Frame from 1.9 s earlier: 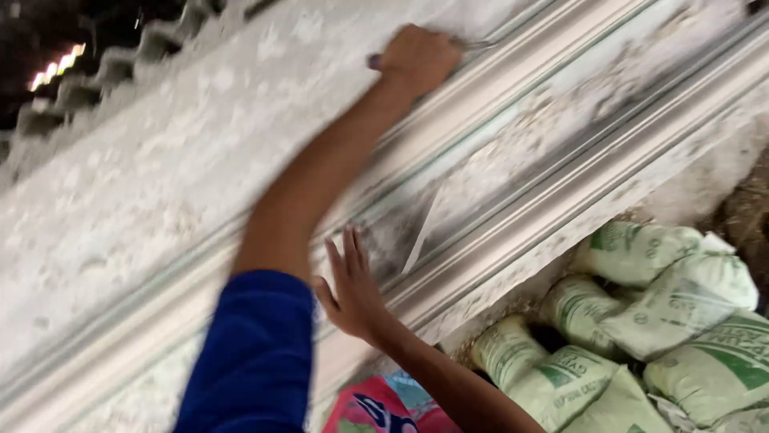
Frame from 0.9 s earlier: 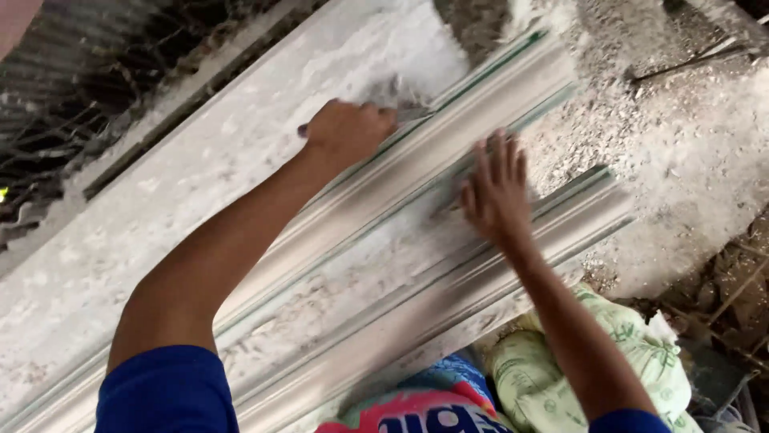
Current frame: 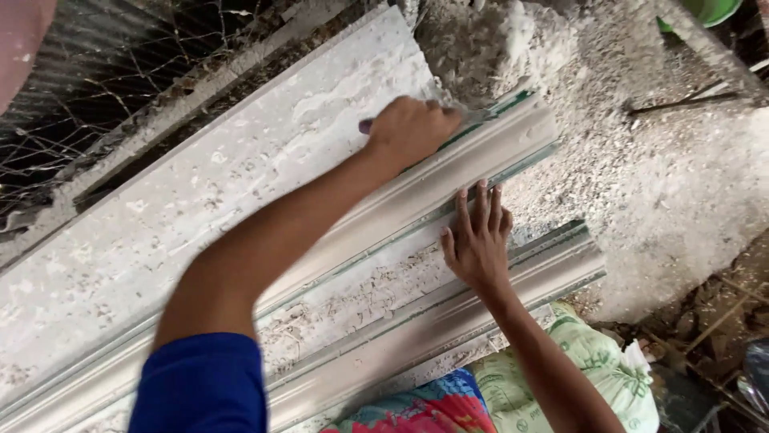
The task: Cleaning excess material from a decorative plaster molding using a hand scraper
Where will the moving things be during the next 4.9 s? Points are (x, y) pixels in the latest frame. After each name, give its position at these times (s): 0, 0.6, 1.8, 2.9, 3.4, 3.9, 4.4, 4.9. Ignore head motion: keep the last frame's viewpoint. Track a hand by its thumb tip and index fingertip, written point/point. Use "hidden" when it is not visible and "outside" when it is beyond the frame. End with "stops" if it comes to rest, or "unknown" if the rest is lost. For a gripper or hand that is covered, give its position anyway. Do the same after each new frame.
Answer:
metal hand scraper: (433, 120) (494, 81) outside outside outside outside outside outside
left hand: (442, 128)/(440, 132) (488, 84)/(485, 88) outside outside outside outside outside outside
right hand: (443, 229)/(459, 189) (443, 231)/(462, 188) outside outside outside outside outside outside

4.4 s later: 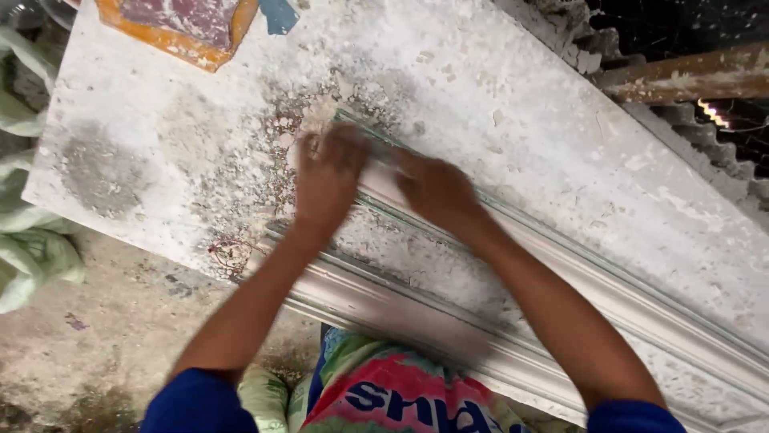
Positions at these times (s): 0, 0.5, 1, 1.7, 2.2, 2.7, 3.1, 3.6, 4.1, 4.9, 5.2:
metal hand scraper: (387, 162) (354, 135) (363, 143) (455, 187) (610, 271) (454, 214) (676, 321) (602, 260) (739, 346) outside (733, 341)
left hand: (360, 161)/(367, 145) (358, 175)/(360, 149) (351, 165)/(355, 137) (452, 192)/(465, 176) (601, 281)/(615, 273) (430, 215)/(459, 228) (654, 327)/(667, 331) (595, 274)/(598, 257) (738, 353)/(736, 339) outside (728, 349)/(733, 336)
right hand: (398, 178)/(387, 154) (344, 139)/(352, 143) (512, 272)/(514, 252) (602, 366)/(624, 356) (601, 354)/(619, 340) (644, 351)/(665, 354) (639, 344)/(669, 356) (630, 339)/(660, 349) (672, 384)/(698, 374) (725, 417)/(739, 411) (726, 416)/(737, 408)

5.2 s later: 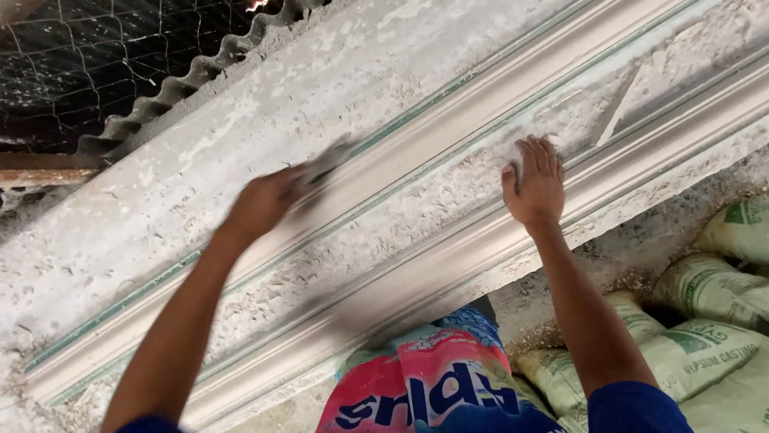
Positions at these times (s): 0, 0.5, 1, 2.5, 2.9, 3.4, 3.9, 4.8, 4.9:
metal hand scraper: (310, 176) (518, 40) (414, 132) outside outside outside outside outside outside
left hand: (306, 189)/(312, 169) (508, 52)/(504, 42) (395, 156)/(423, 126) outside outside outside outside outside outside
right hand: (507, 169)/(518, 143) (513, 179)/(516, 147) outside outside outside outside outside outside outside

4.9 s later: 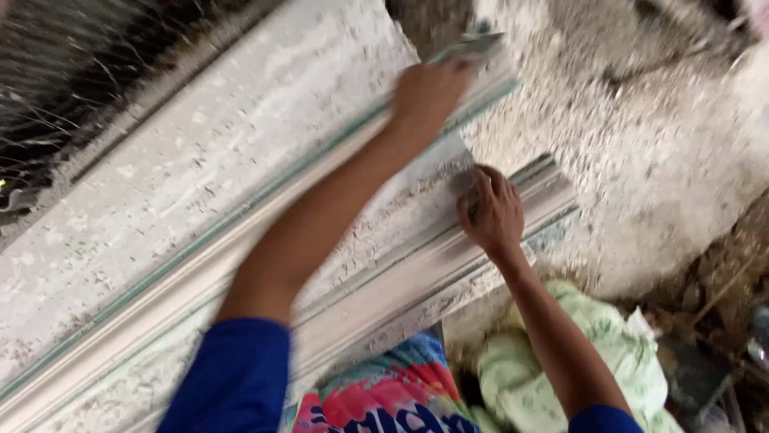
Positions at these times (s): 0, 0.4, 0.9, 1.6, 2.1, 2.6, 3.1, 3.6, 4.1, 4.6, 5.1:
metal hand scraper: (457, 58) (344, 144) outside outside outside outside outside outside outside outside outside
left hand: (446, 85)/(463, 68) (344, 164)/(335, 131) outside outside outside outside outside outside outside outside outside
right hand: (466, 196)/(473, 169) (466, 199)/(467, 180) (281, 330)/(270, 312) outside outside outside outside outside outside outside outside

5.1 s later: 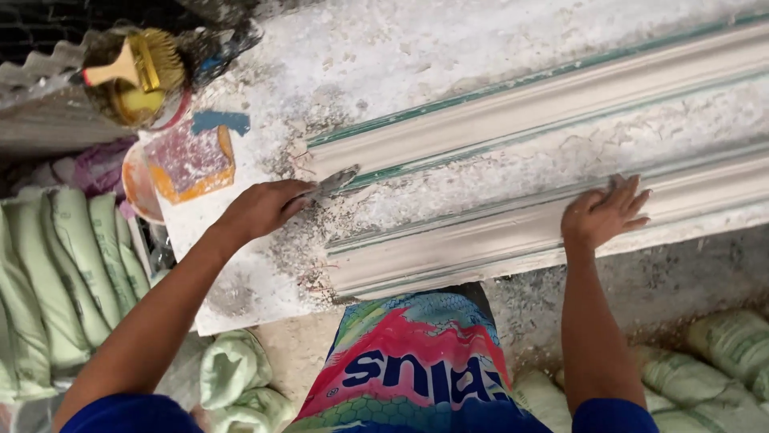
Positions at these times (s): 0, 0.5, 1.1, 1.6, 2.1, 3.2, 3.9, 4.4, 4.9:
metal hand scraper: (312, 194) (504, 139) (469, 142) (532, 132) hidden outside outside outside outside
left hand: (303, 203)/(313, 188) (499, 146)/(511, 135) (466, 148)/(463, 142) (523, 143)/(534, 127) (735, 77)/(719, 63) outside outside outside outside
right hand: (603, 194)/(625, 177) (601, 194)/(614, 180) (600, 191)/(613, 179) (602, 191)/(625, 174) (606, 204)/(606, 180) outside outside outside outside

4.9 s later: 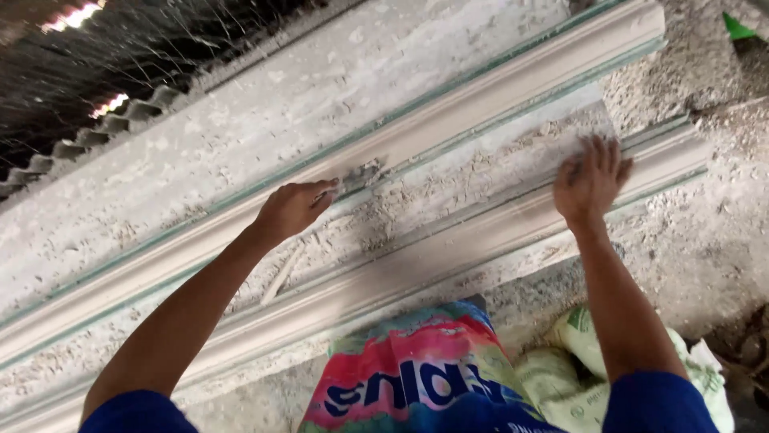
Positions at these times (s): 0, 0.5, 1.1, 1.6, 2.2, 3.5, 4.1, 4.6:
metal hand scraper: (338, 188) (356, 176) (378, 171) (385, 168) (391, 158) (448, 135) (518, 112) (578, 93)
left hand: (337, 198)/(344, 182) (349, 185)/(356, 171) (369, 172)/(380, 163) (376, 172)/(384, 159) (387, 165)/(389, 161) (444, 145)/(467, 117) (683, 23)/(674, 33) (559, 108)/(576, 97)

